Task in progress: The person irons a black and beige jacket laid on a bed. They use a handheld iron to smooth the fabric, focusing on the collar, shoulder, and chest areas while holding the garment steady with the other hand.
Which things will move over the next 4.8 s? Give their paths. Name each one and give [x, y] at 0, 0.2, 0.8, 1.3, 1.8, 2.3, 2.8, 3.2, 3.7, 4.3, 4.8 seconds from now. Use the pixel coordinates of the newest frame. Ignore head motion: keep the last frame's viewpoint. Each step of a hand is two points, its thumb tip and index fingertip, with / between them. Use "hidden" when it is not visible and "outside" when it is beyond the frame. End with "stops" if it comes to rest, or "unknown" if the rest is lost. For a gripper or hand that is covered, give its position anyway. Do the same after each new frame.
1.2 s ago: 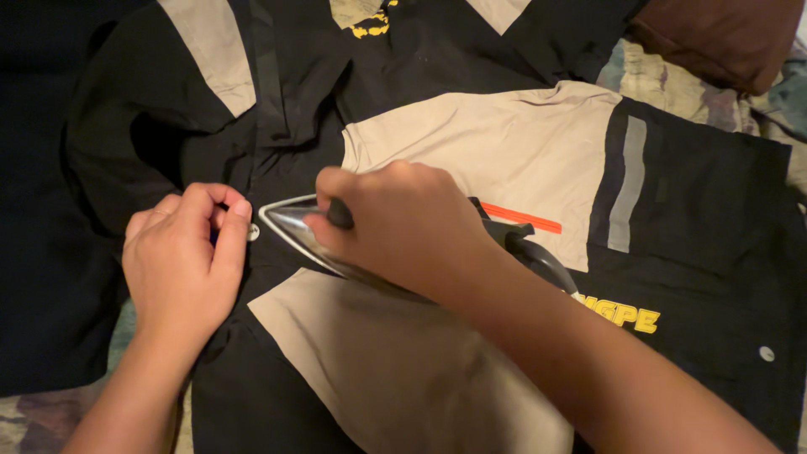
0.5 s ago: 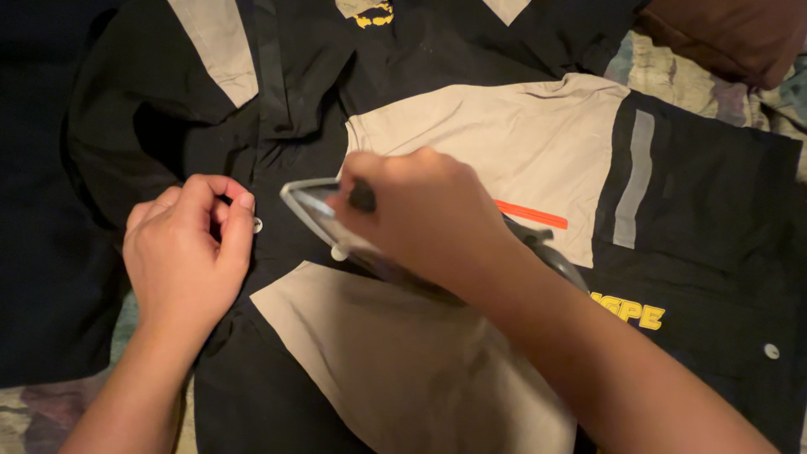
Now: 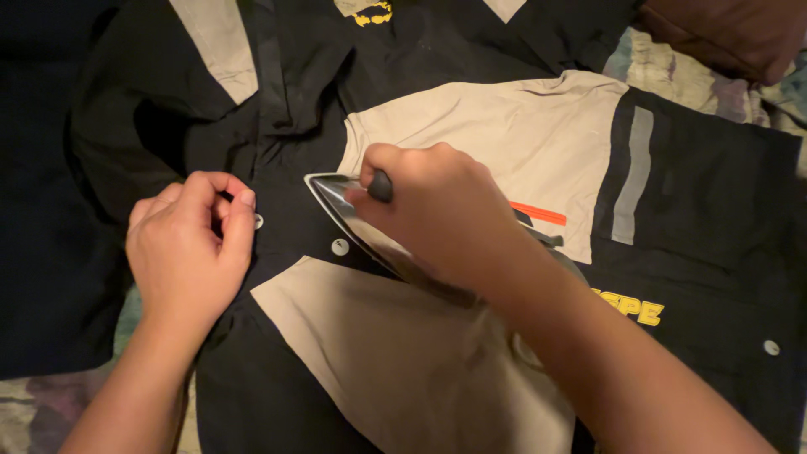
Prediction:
steam iron: [422, 242] [450, 257] [436, 264] [485, 290] [434, 255] [463, 300] [457, 291] [441, 271] [465, 326] [482, 280] [487, 276]
left hand: [244, 197]/[237, 207] [248, 197]/[240, 210] [312, 235]/[313, 217] [295, 237]/[314, 213] [310, 236]/[312, 206] [314, 235]/[316, 207] [345, 238]/[328, 227] [341, 236]/[339, 199] [342, 236]/[341, 204] stops
right hand: [353, 201]/[372, 190] [384, 234]/[395, 224] [363, 225]/[388, 217] [413, 279]/[428, 265] [365, 199]/[390, 195] [402, 289]/[423, 258] [397, 263]/[428, 219] [392, 242]/[427, 222] [418, 313]/[443, 268] [435, 254]/[462, 213] [444, 248]/[470, 210]

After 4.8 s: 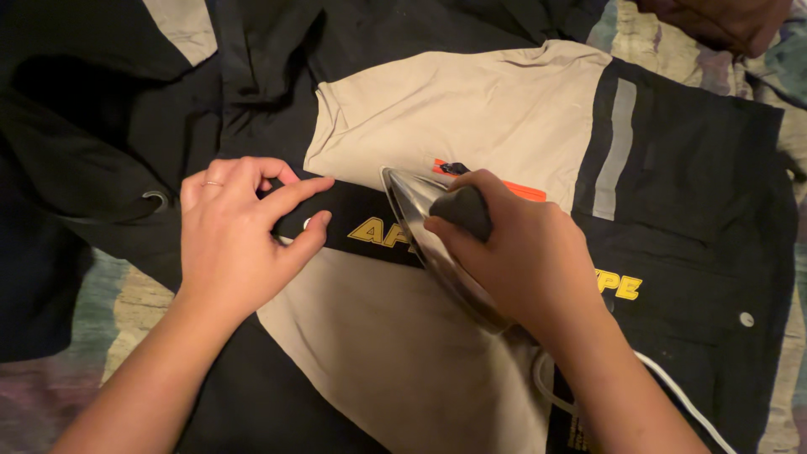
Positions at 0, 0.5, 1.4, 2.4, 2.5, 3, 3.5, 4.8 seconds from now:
steam iron: [473, 255] [471, 259] [468, 253] [475, 250] [473, 253] [483, 259] [485, 260] [505, 256]
right hand: [429, 226]/[456, 187] [422, 244]/[445, 197] [417, 236]/[452, 192] [424, 230]/[454, 187] [419, 239]/[448, 196] [430, 245]/[450, 203] [430, 253]/[447, 207] [451, 232]/[476, 196]

